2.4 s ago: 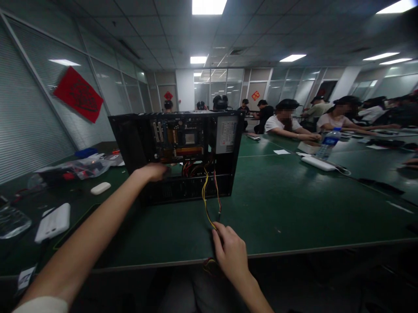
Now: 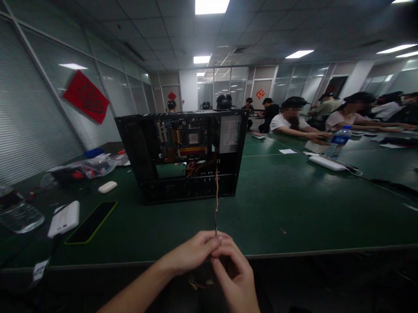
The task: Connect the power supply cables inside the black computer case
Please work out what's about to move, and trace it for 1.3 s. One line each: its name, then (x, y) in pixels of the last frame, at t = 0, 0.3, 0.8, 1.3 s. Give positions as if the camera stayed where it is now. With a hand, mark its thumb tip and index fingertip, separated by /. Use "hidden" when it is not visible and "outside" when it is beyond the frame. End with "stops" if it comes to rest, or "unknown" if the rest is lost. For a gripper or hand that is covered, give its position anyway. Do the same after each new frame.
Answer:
long cable with white Molex connectors: (216, 222) (219, 251) (185, 190) (159, 145)
left hand: (225, 243)/(233, 250) (207, 286)/(210, 292) unknown
right hand: (216, 258)/(212, 262) (224, 260)/(223, 251) (211, 259)/(208, 260) (217, 257)/(213, 261)

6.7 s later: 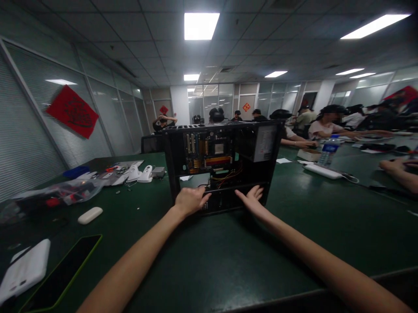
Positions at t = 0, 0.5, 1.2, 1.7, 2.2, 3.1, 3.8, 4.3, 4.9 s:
black computer case: (221, 167) (183, 175) (184, 174) (184, 174) (185, 172) (180, 173) stops
red, yellow and black cable with black connectors: hidden hidden hidden hidden hidden hidden (188, 190) (182, 181) (181, 165)
long cable with white Molex connectors: hidden hidden hidden hidden (173, 191) (224, 233) (283, 216) (243, 217) (215, 263)
left hand: (210, 194)/(202, 194) (173, 205)/(164, 207) (170, 208)/(163, 208) (170, 208)/(162, 209) (170, 208)/(161, 209) (174, 215)/(173, 210) (189, 198)/(189, 190) (185, 177)/(185, 173) (183, 147)/(194, 139)

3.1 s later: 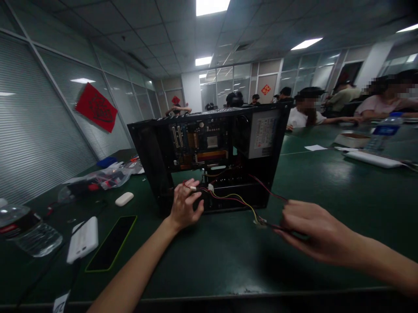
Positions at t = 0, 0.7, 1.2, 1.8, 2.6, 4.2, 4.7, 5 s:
red, yellow and black cable with black connectors: hidden (215, 177) (215, 166) (233, 142) (279, 138) (303, 189) (295, 201) (304, 215)
yellow and black CPU power cable: hidden hidden hidden hidden hidden (218, 171) (216, 173) (212, 155)
long cable with white Molex connectors: (260, 220) (322, 206) (276, 205) (252, 244) stops
left hand: (201, 200)/(202, 195) (215, 185)/(213, 177) (213, 163)/(212, 159) (221, 127)/(230, 118) (243, 169)/(243, 167) (228, 201)/(239, 197) (208, 177)/(209, 178) (205, 155)/(206, 156)
right hand: (281, 228)/(288, 238) (311, 196)/(308, 198) (264, 227)/(259, 226) (213, 178)/(223, 175) (314, 89)/(306, 118) (288, 170)/(297, 174) (269, 173)/(277, 177) (260, 170)/(267, 175)

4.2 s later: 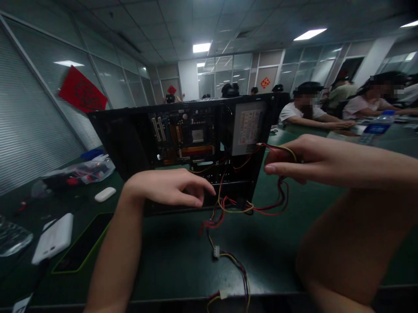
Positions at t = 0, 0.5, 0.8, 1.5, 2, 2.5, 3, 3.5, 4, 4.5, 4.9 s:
red, yellow and black cable with black connectors: (278, 196) (270, 208) (275, 227) stops
yellow and black CPU power cable: (195, 171) (201, 170) (193, 152) (230, 201) (205, 198) stops
multicoloured 24-pin power cable: hidden hidden hidden hidden hidden (215, 165) (203, 150) (216, 155) (200, 145) (224, 155) (224, 148)
left hand: (201, 205)/(216, 199) (193, 174)/(195, 175) (186, 151)/(188, 152) (221, 171)/(229, 173) (209, 174)/(212, 171) (213, 169)/(214, 166) (202, 147)/(197, 139) (218, 151)/(223, 148) (195, 156)/(203, 149) (201, 163)/(204, 136) (210, 168)/(204, 151)
right hand: (265, 173)/(277, 176) (247, 175)/(258, 178) (237, 172)/(247, 176) (224, 166)/(215, 157) (243, 166)/(231, 169) (230, 171)/(225, 173) (210, 165)/(213, 168) (195, 176)/(192, 172) (190, 158)/(188, 160) (194, 139)/(188, 151) (206, 155)/(202, 158)

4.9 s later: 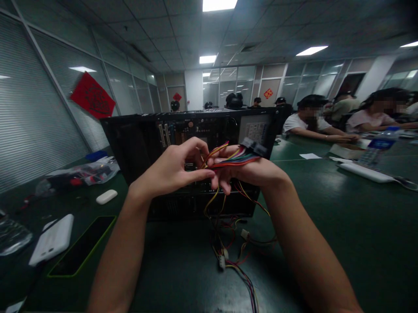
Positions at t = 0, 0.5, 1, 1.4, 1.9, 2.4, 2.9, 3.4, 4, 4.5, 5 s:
multicoloured 24-pin power cable: (230, 157) (224, 172) (227, 161) (224, 160) (202, 165) (201, 166) (197, 174) (200, 179) stops
left hand: (215, 177)/(210, 160) (218, 188)/(213, 191) (209, 172)/(224, 158) (207, 159)/(202, 151) (199, 152)/(201, 146) (196, 153)/(197, 144) (195, 163)/(197, 162) (194, 172)/(195, 170) stops
right hand: (212, 164)/(208, 167) (225, 174)/(223, 182) (235, 142)/(232, 159) (238, 126)/(224, 147) (207, 142)/(209, 160) (215, 154)/(200, 143) (206, 165)/(202, 165) (206, 177)/(206, 174) stops

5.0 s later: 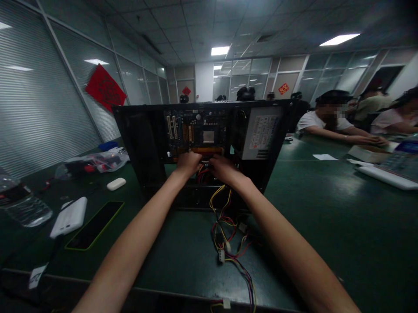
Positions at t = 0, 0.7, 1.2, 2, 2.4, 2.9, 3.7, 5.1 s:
multicoloured 24-pin power cable: (204, 171) (202, 169) (203, 170) (204, 168) (207, 167) (207, 170) (208, 171) (217, 175)
left hand: (201, 164)/(200, 163) (201, 165)/(199, 164) (200, 165)/(199, 165) (203, 163)/(203, 163) (204, 163)/(203, 163) (203, 163)/(203, 165) (202, 163)/(203, 164) (216, 184)/(217, 184)

